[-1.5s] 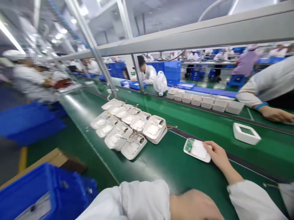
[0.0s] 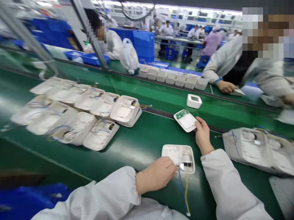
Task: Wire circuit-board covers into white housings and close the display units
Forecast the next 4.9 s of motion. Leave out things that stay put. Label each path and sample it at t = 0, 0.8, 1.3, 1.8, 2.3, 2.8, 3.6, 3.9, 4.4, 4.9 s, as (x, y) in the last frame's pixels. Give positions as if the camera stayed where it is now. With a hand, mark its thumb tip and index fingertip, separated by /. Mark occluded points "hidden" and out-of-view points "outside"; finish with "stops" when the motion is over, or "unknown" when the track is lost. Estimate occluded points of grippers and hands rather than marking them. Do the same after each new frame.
white display cover with circuit board: (186, 120) (170, 137) (175, 143) (173, 145) (176, 148) (176, 148) (177, 147) (179, 150) (178, 150) (181, 144)
white housing with wires: (178, 159) (183, 163) stops
left hand: (174, 173)/(172, 173) (166, 130)/(182, 133) (176, 150)/(182, 142) (178, 153)/(183, 141) (179, 155)/(186, 144) (180, 156)/(186, 142) (179, 156)/(183, 152) (179, 159)/(186, 150) (180, 158)/(186, 151) (167, 139)/(180, 138)
right hand: (196, 121)/(196, 118) (195, 198)/(185, 186) (187, 146)/(182, 145) (187, 144)/(187, 143) (184, 150)/(184, 153) (183, 150)/(184, 155) (184, 148)/(186, 148) (185, 150)/(188, 136) (185, 150)/(186, 138) (189, 149)/(189, 150)

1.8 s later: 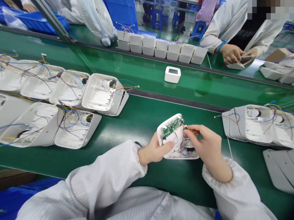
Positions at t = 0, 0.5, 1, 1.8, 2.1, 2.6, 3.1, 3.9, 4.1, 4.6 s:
white display cover with circuit board: (171, 134) (174, 137) (174, 136) (175, 136) (179, 139) (177, 140) (180, 132) (178, 137) (179, 139) (173, 133)
left hand: (177, 143)/(183, 128) (179, 145)/(185, 131) (179, 146)/(185, 128) (178, 146)/(183, 140) (179, 149)/(186, 137) (180, 149)/(187, 139) (163, 129)/(177, 124) (179, 157)/(180, 125) (181, 158)/(183, 127) (176, 157)/(178, 124)
right hand: (186, 130)/(186, 129) (184, 138)/(184, 141) (183, 138)/(184, 143) (184, 135)/(186, 135) (184, 138)/(189, 123) (185, 137)/(186, 125) (190, 137)/(190, 138) (181, 137)/(183, 140) (179, 139)/(180, 141) (178, 136)/(180, 137)

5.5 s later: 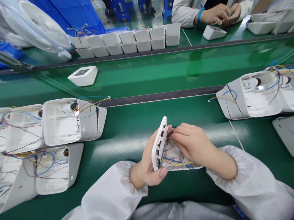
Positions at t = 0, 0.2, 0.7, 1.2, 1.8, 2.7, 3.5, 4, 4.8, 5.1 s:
white display cover with circuit board: (160, 144) (161, 144) (166, 143) (162, 141) (164, 141) (180, 149) (186, 154) (187, 154) (175, 154) (176, 153)
white housing with wires: (178, 157) (178, 157) (178, 157) (178, 157) (178, 157) (178, 157) (188, 162) (188, 163) (170, 141) (172, 142)
left hand: (168, 172)/(168, 129) (170, 173)/(167, 127) (171, 171)/(169, 128) (170, 169)/(167, 129) (172, 170)/(170, 131) (178, 168)/(178, 134) (184, 175)/(187, 140) (187, 174)/(183, 136) (168, 151)/(162, 146) (170, 153)/(163, 148)
right hand: (174, 138)/(172, 141) (174, 139)/(174, 143) (173, 137)/(174, 141) (179, 154)/(178, 144) (179, 156)/(177, 159) (179, 142)/(179, 144) (174, 128)/(171, 129) (178, 128)/(174, 128) (187, 139)/(177, 119) (184, 137)/(178, 123)

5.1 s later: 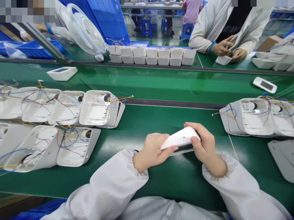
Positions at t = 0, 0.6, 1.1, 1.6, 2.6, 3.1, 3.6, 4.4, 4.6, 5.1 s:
white display cover with circuit board: (182, 149) (195, 151) (194, 142) (190, 144) (182, 130) (182, 147) (189, 148) (168, 71) (153, 68) (153, 68)
white housing with wires: (181, 139) (191, 143) (183, 130) (181, 132) (174, 119) (181, 139) (186, 138) (168, 78) (154, 75) (154, 75)
white display cover with circuit board: (265, 85) (265, 85) (265, 85) (265, 85) (265, 85) (265, 85) (265, 85) (265, 85) (265, 85) (210, 78)
left hand: (178, 147)/(170, 144) (181, 153)/(176, 147) (168, 137)/(170, 136) (170, 141)/(170, 139) (159, 128)/(163, 127) (179, 150)/(170, 123) (178, 143)/(169, 123) (177, 147)/(181, 142) (177, 147)/(181, 143) (178, 148)/(180, 146)
right hand: (191, 136)/(186, 126) (192, 135)/(189, 133) (189, 131)/(184, 127) (190, 130)/(182, 122) (182, 137)/(178, 124) (178, 144)/(178, 129) (181, 139)/(180, 127) (178, 91)/(178, 92) (182, 92)/(181, 92) (204, 87)/(206, 88)

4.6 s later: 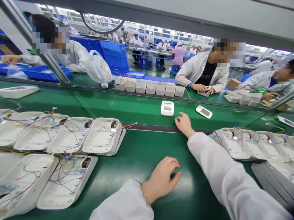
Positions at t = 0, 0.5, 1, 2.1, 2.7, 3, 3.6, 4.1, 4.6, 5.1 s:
white display cover with circuit board: (204, 112) (199, 112) (181, 136) (203, 151) (167, 162) (169, 163) (172, 168) (172, 168) (174, 169) (175, 169)
white housing with wires: (66, 182) (66, 182) (66, 182) (181, 180) (183, 185) stops
left hand: (178, 174)/(181, 169) (179, 175)/(180, 173) (172, 177)/(173, 171) (183, 206)/(187, 191) (154, 153)/(173, 149) (165, 158)/(177, 152) (177, 173)/(178, 154) (176, 176)/(180, 155) (178, 177)/(181, 159) (179, 177)/(178, 174)
right hand: (177, 119)/(176, 119) (194, 116)/(196, 116) (187, 141)/(187, 134) (210, 156)/(208, 146) (186, 154)/(187, 158) (185, 159)/(181, 161) (185, 157)/(185, 158) (184, 159)/(184, 160) (179, 166)/(181, 169) (179, 166)/(182, 171)

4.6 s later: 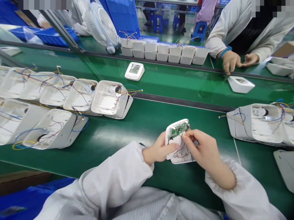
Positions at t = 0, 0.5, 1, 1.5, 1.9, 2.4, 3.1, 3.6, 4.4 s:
white display cover with circuit board: (177, 137) (178, 137) (178, 137) (175, 136) (178, 140) (178, 139) (187, 130) (180, 131) (178, 133)
left hand: (181, 146)/(187, 130) (182, 146)/(182, 144) (182, 145)/(184, 141) (177, 142)/(176, 133) (177, 146)/(175, 133) (177, 145)/(175, 134) (170, 132)/(180, 122) (182, 150)/(181, 120) (179, 152)/(183, 127)
right hand: (184, 137)/(186, 140) (184, 136)/(186, 142) (186, 135)/(187, 139) (187, 133)/(189, 137) (185, 140)/(189, 121) (186, 137)/(189, 123) (193, 137)/(195, 140) (189, 134)/(190, 126) (189, 143)/(188, 145)

